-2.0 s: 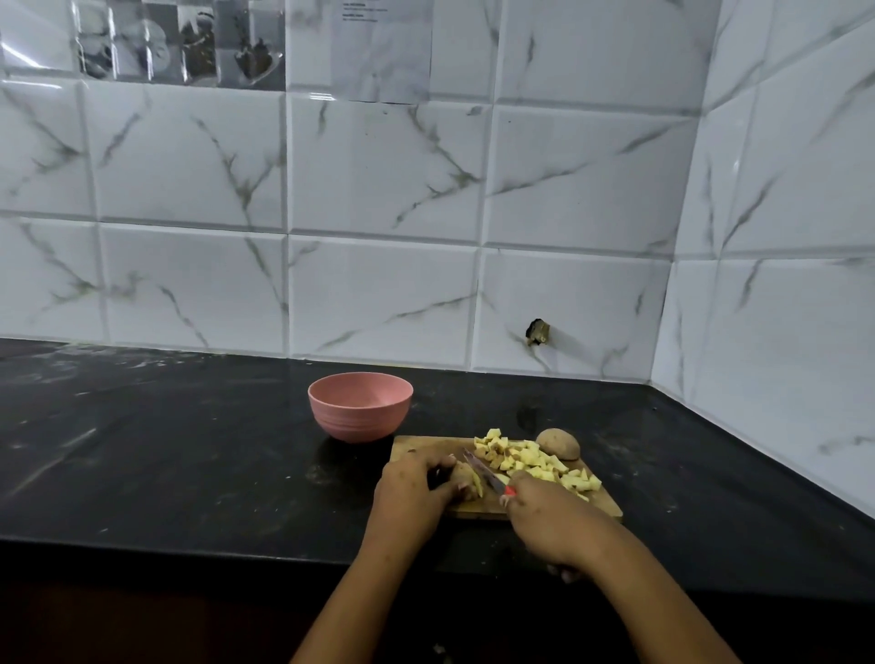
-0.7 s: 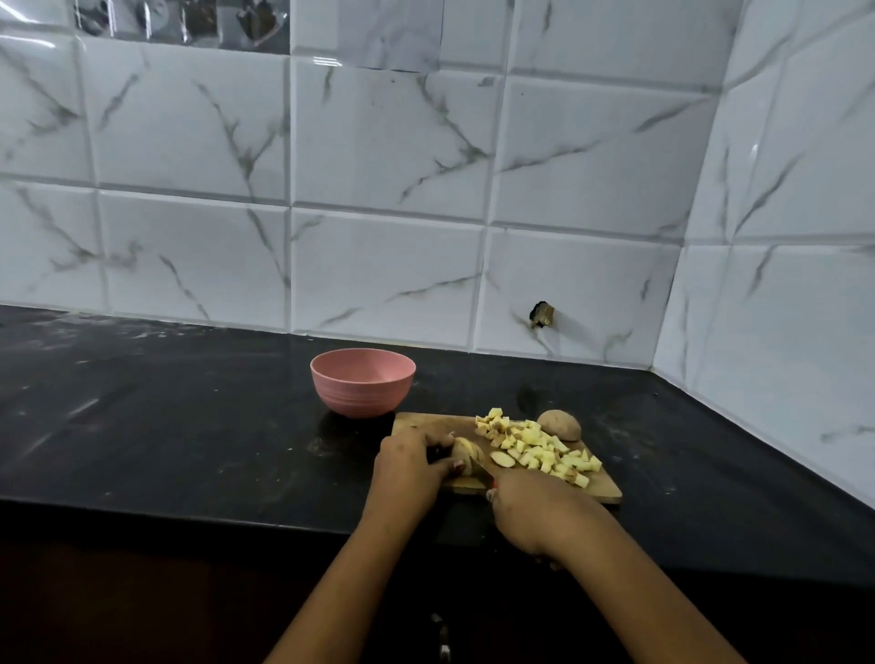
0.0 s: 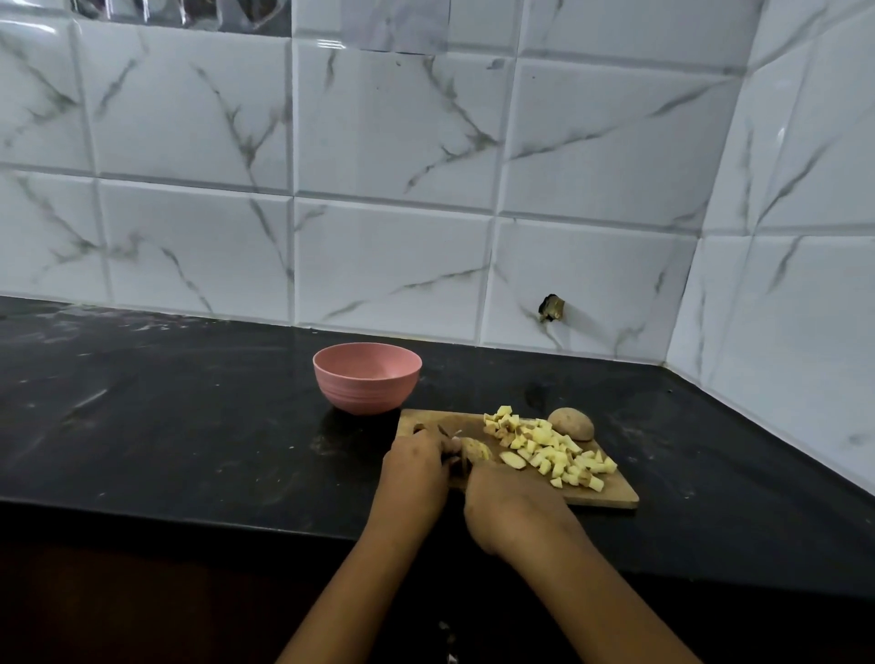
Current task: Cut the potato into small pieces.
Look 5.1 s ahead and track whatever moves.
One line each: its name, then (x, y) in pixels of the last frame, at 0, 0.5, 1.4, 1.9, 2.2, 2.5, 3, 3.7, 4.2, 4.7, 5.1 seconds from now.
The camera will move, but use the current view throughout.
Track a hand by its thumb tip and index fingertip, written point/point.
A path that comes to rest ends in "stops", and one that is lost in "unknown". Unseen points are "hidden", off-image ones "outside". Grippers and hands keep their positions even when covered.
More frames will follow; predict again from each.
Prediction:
red-handled knife: (462, 457) (505, 489) (512, 422) (509, 425) (522, 438) (534, 476) (510, 471) (560, 487) (544, 476) (516, 469) (534, 458)
cut potato piece: (468, 452) (471, 455) (478, 432) (486, 457) (486, 461) (483, 460) (480, 459) (492, 459) stops
left hand: (452, 446)/(459, 435) (454, 444)/(461, 420) (473, 432)/(491, 416) (494, 458)/(505, 448) (506, 461)/(503, 443) (496, 451)/(486, 438) (490, 447)/(486, 450) (496, 447)/(491, 427) (503, 450)/(503, 440) (496, 452)/(496, 451) (494, 447)/(495, 440)
right hand: (482, 513)/(478, 494) (511, 510)/(514, 525) (494, 449)/(518, 462) (503, 448)/(515, 463) (536, 445)/(534, 457) (546, 481)/(531, 477) (526, 476)/(503, 449) (570, 487)/(550, 464) (563, 478)/(546, 450) (540, 504)/(523, 456) (560, 485)/(542, 424)

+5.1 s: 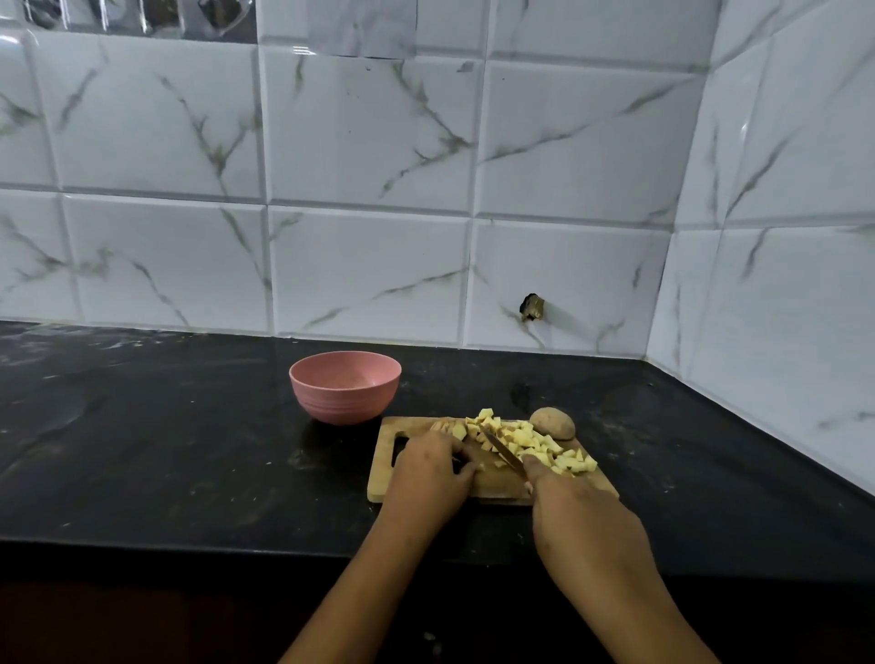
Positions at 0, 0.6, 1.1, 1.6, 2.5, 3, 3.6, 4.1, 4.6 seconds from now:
red-handled knife: (513, 461) (508, 479) (495, 479) (476, 477) (531, 474) (531, 469) (518, 474) (518, 474) (499, 473)
cut potato piece: (472, 463) (457, 460) (455, 463) (454, 464) hidden hidden hidden hidden hidden
potato slice: (454, 429) (454, 429) (454, 429) (454, 429) (459, 430) (456, 438) (450, 440) (446, 435) (455, 474)
left hand: (475, 452)/(476, 445) (461, 451)/(468, 439) (466, 456)/(464, 453) (456, 451)/(456, 457) (466, 428)/(465, 405) (459, 431)/(465, 418) (448, 432)/(447, 421) (449, 435)/(444, 420) (444, 473)/(454, 456)
right hand: (539, 487)/(520, 427) (527, 494)/(511, 458) (513, 488)/(495, 454) (495, 500)/(477, 470) (552, 479)/(533, 461) (549, 469)/(529, 440) (536, 473)/(513, 446) (535, 473)/(518, 450) (516, 482)/(499, 450)

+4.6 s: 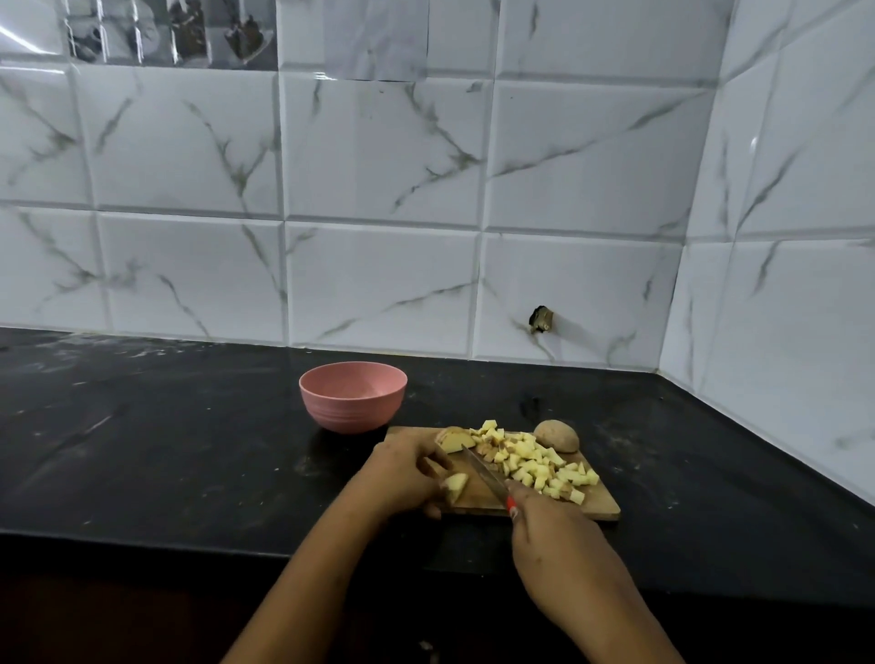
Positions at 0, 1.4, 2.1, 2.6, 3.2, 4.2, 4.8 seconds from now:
red-handled knife: (496, 485) (471, 485) (477, 490) (492, 488) (507, 482) (530, 493) (537, 475)
potato slice: (454, 485) (463, 474) (463, 475) (460, 477) (466, 471) (490, 470) (492, 484)
left hand: (444, 484)/(454, 467) (467, 470)/(460, 464) (461, 461)/(453, 458) (464, 472)/(455, 456) (445, 451)/(473, 432) (491, 459)/(511, 437) (494, 470)/(495, 448)
right hand: (512, 494)/(498, 461) (504, 522)/(475, 462) (494, 504)/(466, 461) (506, 502)/(484, 460) (517, 491)/(512, 454) (528, 508)/(514, 462) (549, 490)/(533, 450)

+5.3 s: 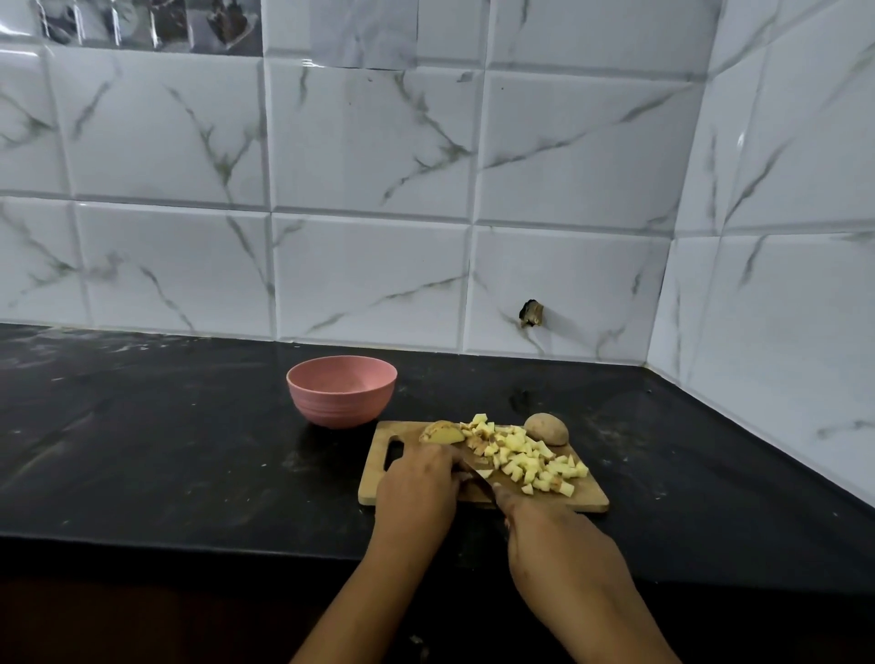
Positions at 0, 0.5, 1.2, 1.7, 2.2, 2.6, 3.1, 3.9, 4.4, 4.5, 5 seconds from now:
red-handled knife: (488, 490) (506, 479) (484, 482) (484, 480) (475, 486) (499, 460) (489, 481) (452, 475) (453, 476) (481, 477) (497, 466)
potato slice: (479, 474) (471, 464) (453, 476) (459, 476) (455, 476) (456, 462) (436, 456) (434, 469) (440, 462) (435, 466) hidden
left hand: (468, 457)/(468, 451) (459, 437)/(474, 420) (448, 475)/(452, 462) (460, 476)/(455, 461) (453, 467)/(455, 459) (460, 447)/(454, 439) (431, 443)/(438, 435) (426, 464)/(421, 445) (425, 463)/(415, 444) (433, 455)/(425, 433) (446, 431)/(466, 424)
right hand: (514, 521)/(485, 463) (533, 515)/(510, 450) (500, 511)/(480, 455) (507, 513)/(483, 456) (508, 540)/(480, 458) (530, 507)/(510, 439) (512, 511)/(490, 455) (479, 521)/(456, 446) (480, 512)/(455, 451) (505, 498)/(479, 444) (517, 469)/(502, 433)

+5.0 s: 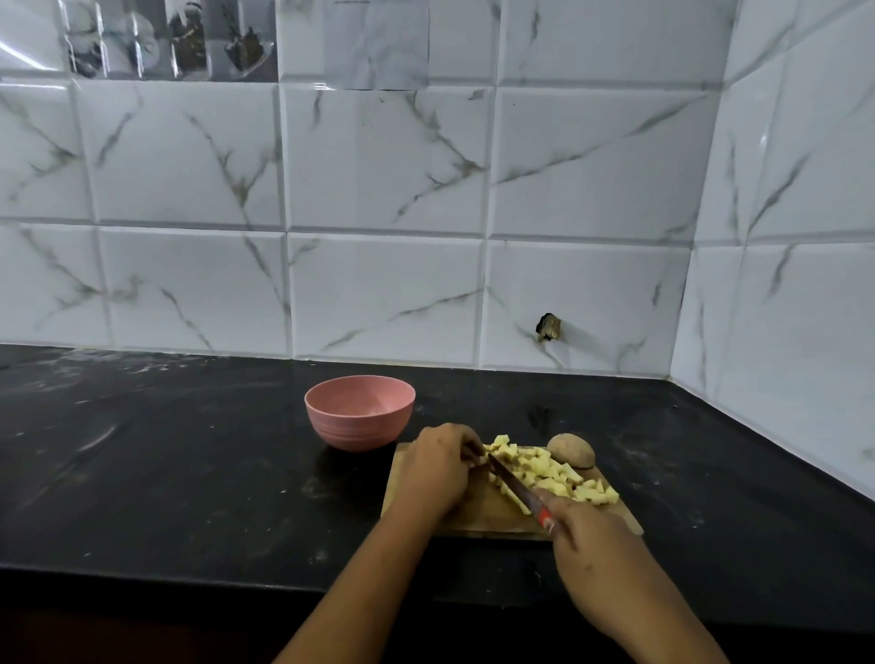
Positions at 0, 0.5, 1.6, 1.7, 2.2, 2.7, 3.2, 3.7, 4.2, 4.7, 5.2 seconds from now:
red-handled knife: (524, 494) (521, 500) (491, 499) (486, 495) (452, 484) (483, 519) (519, 507) (513, 508) (506, 495) (493, 497) (477, 505)
potato slice: (476, 456) (472, 458) (453, 489) (454, 490) (445, 490) (446, 492) (470, 494) (473, 494) (468, 495) (463, 498) (455, 501)
left hand: (467, 454)/(487, 446) (464, 449)/(470, 441) (456, 492)/(440, 465) (460, 494)/(441, 468) (457, 486)/(444, 468) (448, 486)/(430, 471) (431, 460)/(442, 445) (467, 486)/(454, 481) (464, 486)/(459, 482) (460, 493)/(454, 484) (458, 493)/(451, 493)
right hand: (545, 498)/(527, 458) (542, 508)/(523, 470) (508, 514)/(486, 465) (507, 512)/(481, 456) (479, 520)/(451, 461) (510, 557)/(480, 492) (532, 518)/(516, 479) (530, 523)/(512, 471) (534, 532)/(509, 463) (519, 527)/(492, 461) (505, 556)/(478, 477)

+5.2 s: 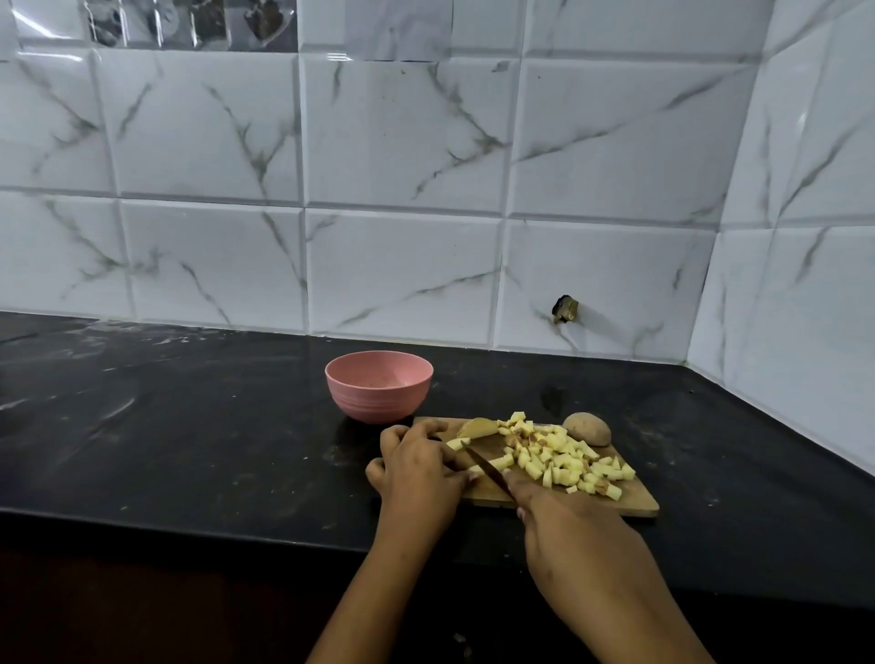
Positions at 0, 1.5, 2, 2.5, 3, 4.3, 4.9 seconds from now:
red-handled knife: (496, 476) (504, 475) (499, 465) (497, 454) (475, 470) (526, 466) (527, 468)
left hand: (477, 465)/(470, 465) (478, 449)/(475, 441) (474, 451)/(469, 451) (471, 452)/(459, 442) (457, 450)/(458, 448) (471, 417)/(475, 411) (462, 418)/(476, 413)
right hand: (524, 524)/(498, 449) (528, 488)/(508, 441) (538, 509)/(507, 435) (535, 493)/(506, 421) (516, 507)/(486, 440) (557, 486)/(532, 432) (552, 481)/(529, 434)

